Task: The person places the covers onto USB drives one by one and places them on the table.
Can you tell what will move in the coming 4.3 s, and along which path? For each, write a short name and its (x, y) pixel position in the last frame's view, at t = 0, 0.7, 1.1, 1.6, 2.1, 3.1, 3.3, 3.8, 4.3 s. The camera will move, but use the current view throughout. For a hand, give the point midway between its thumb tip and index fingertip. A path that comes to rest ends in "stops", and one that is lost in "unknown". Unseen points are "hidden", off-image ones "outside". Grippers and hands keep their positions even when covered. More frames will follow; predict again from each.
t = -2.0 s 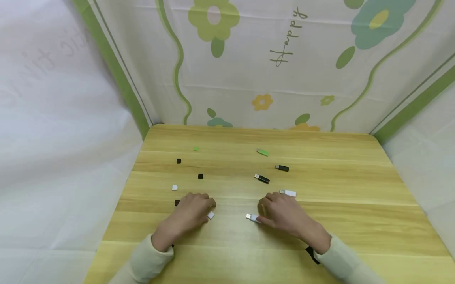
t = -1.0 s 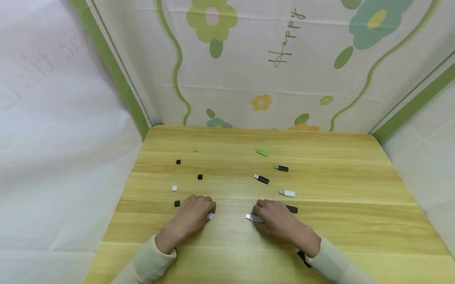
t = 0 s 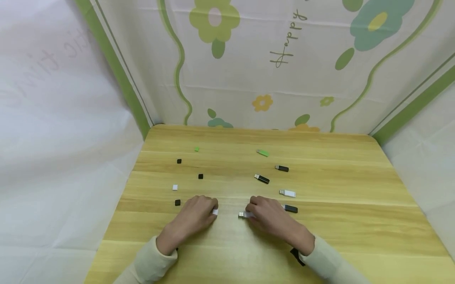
white USB cap: (215, 211) (222, 213) (224, 215) (226, 215) (228, 216) (228, 217) (228, 218) (228, 220) (228, 222)
white USB drive: (247, 215) (238, 215) (236, 215) (235, 216) (234, 217) (235, 218) (234, 219) stops
left hand: (212, 215) (220, 216) (222, 218) (225, 219) (227, 219) (227, 221) stops
right hand: (248, 218) (239, 218) (237, 218) (237, 219) (236, 220) (235, 222) stops

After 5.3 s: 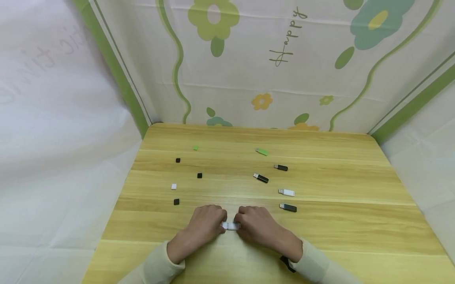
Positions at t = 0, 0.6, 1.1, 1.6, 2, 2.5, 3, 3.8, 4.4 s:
left hand: (223, 230) (211, 216) (190, 206) (178, 207) (177, 208) (174, 206) (174, 207) (175, 207) (182, 203)
right hand: (238, 229) (257, 217) (282, 210) (289, 211) (291, 211) (289, 212) (288, 212) (289, 212) (288, 208)

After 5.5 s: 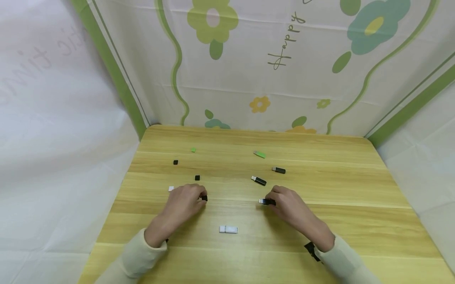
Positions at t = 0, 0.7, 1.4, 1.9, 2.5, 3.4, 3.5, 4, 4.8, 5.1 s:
dark gray USB cap: (204, 198) (217, 200) (223, 202) (225, 203) (228, 204) (228, 202) (228, 202) (228, 201) (228, 203) (227, 206)
dark gray USB drive: (267, 202) (255, 202) (244, 203) (239, 203) (238, 204) (235, 203) (235, 202) (235, 201) (234, 203) (233, 206)
left hand: (204, 203) (216, 204) (222, 207) (225, 208) (228, 208) (229, 206) (229, 206) (230, 205) (224, 206) (224, 210)
right hand: (269, 206) (256, 206) (245, 206) (239, 208) (239, 208) (235, 207) (235, 206) (235, 204) (233, 207) (233, 210)

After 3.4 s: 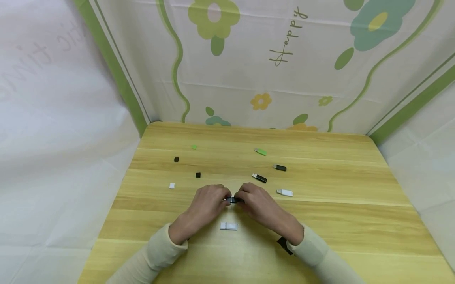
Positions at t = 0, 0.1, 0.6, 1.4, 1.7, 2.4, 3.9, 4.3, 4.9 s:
left hand: (230, 204) (230, 203) (230, 202) (225, 203) (225, 208) (224, 210) (175, 186) (172, 187) (172, 189)
right hand: (236, 204) (236, 203) (236, 201) (234, 204) (233, 207) (235, 209) (289, 197) stops

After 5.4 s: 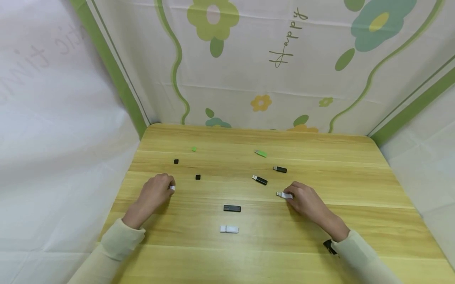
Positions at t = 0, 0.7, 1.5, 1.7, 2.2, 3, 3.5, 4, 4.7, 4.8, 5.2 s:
white USB cap: (173, 188) (180, 184) (204, 182) (210, 183) (221, 185) (229, 186) stops
white USB drive: (284, 195) (280, 192) (263, 186) (257, 185) (245, 185) (241, 187) (240, 187) (239, 187) (237, 186) stops
left hand: (171, 191) (180, 187) (204, 185) (210, 185) (222, 187) (231, 189) (231, 190) (233, 189) (233, 188) (232, 188) (228, 190)
right hand: (286, 199) (282, 196) (265, 191) (258, 189) (246, 188) (241, 190) (240, 191) (239, 191) (238, 188) stops

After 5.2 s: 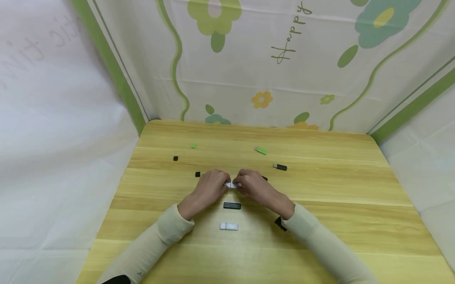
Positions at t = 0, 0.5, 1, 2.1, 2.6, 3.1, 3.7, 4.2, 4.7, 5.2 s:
black USB cap: (198, 174) (198, 174) (198, 174) (198, 174) (198, 174) (198, 172) (208, 169) (219, 168) (226, 169) (228, 171)
black USB drive: (264, 177) (264, 177) (264, 177) (261, 177) (260, 177) (261, 177) (256, 174) (249, 172) (242, 171) (239, 172)
left hand: (228, 188) (223, 192) (224, 192) (196, 177) (197, 178) (197, 177) (207, 174) (219, 172) (227, 172) (230, 175)
right hand: (235, 188) (236, 192) (237, 192) (263, 181) (263, 180) (263, 180) (259, 177) (250, 175) (243, 174) (240, 174)

